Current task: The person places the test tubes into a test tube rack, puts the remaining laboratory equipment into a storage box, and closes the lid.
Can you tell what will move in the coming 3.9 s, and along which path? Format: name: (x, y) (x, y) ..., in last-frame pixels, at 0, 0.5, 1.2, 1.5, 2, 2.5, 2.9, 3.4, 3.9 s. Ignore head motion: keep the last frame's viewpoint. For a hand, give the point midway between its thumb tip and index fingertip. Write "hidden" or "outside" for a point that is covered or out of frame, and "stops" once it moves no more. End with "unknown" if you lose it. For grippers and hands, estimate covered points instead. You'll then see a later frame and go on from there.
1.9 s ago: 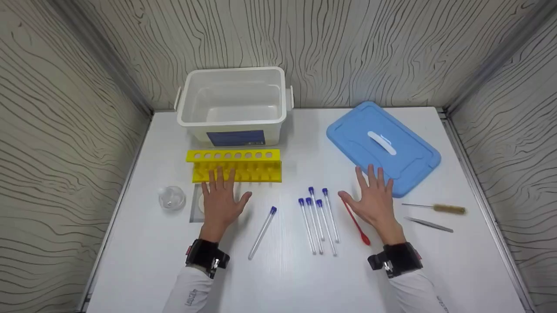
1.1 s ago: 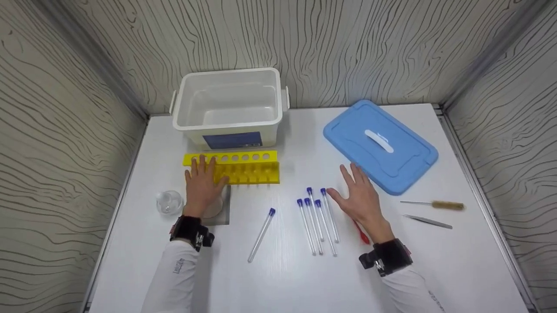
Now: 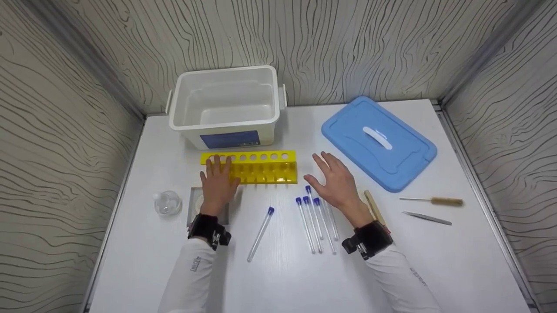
yellow test tube rack: (250, 168) (259, 168) (272, 169) (275, 169) (281, 167) (287, 167) (291, 168) (296, 171) (296, 172)
left hand: (241, 175) (249, 176) (263, 176) (265, 177) (264, 186) (268, 212) (271, 223) stops
right hand: (316, 174) (299, 171) (294, 174) (300, 174) (308, 171) (315, 169) (319, 170) (324, 173) (325, 175)

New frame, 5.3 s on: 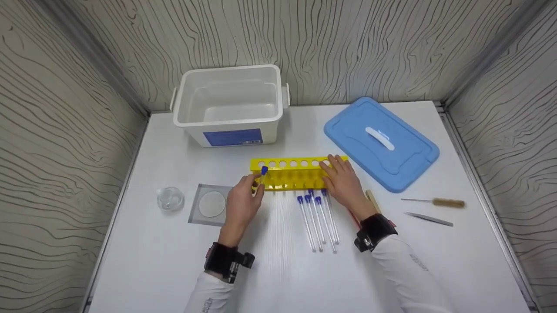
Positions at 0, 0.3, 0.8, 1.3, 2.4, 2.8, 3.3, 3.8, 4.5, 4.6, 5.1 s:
clear test tube with blue cap: (252, 194) (251, 177) (253, 158) (257, 155) (261, 167) stops
left hand: (269, 188) (266, 172) (267, 155) (268, 153) (269, 165) (269, 166) (266, 167) (279, 170) (300, 199) (300, 201) (300, 207)

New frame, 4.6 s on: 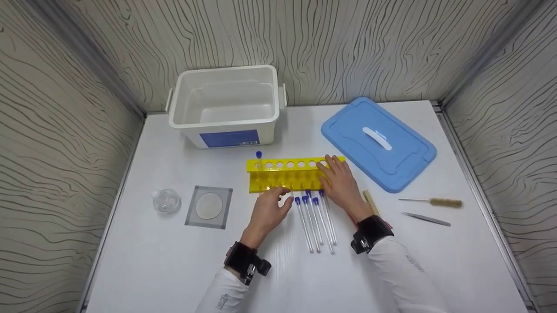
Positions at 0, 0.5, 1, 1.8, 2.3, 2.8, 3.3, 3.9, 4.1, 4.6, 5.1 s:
clear test tube with blue cap: (305, 225) (305, 225) (305, 225) (305, 225) (296, 224) (289, 223) (288, 215) (277, 191) (274, 182) (270, 170) (267, 160)
left hand: (298, 202) (297, 208) (299, 213) (305, 214) (303, 213) (299, 212) (299, 201) (290, 180) (286, 174) (280, 161) (276, 156)

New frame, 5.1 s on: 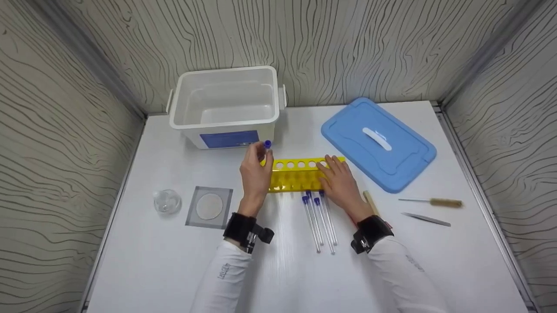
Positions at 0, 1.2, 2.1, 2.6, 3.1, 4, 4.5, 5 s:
left hand: (276, 156) (277, 166) (274, 169) (268, 176) (265, 190) (266, 203) stops

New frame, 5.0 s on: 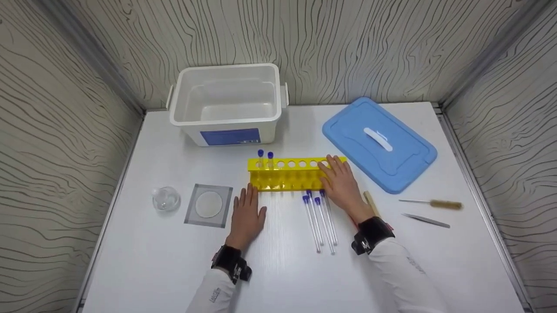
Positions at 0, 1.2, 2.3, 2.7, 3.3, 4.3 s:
clear test tube with blue cap: (329, 217) (329, 217) (332, 217) (337, 219) (341, 209) (330, 179)
right hand: (327, 178) (334, 204) (332, 210) (336, 211) (340, 201) (332, 173)

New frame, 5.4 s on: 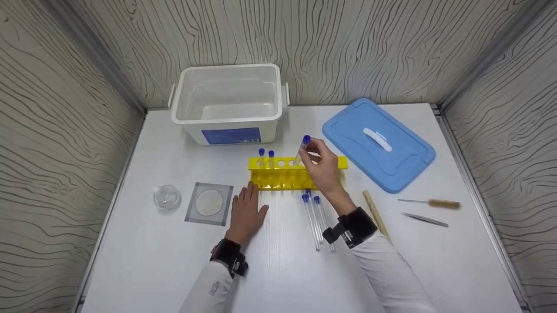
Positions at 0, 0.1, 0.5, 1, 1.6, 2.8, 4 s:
clear test tube with blue cap: (298, 158) (296, 157) (288, 152) (285, 155) (282, 166) stops
right hand: (307, 155) (305, 155) (296, 154) (292, 156) (288, 164) (301, 163) (325, 196)

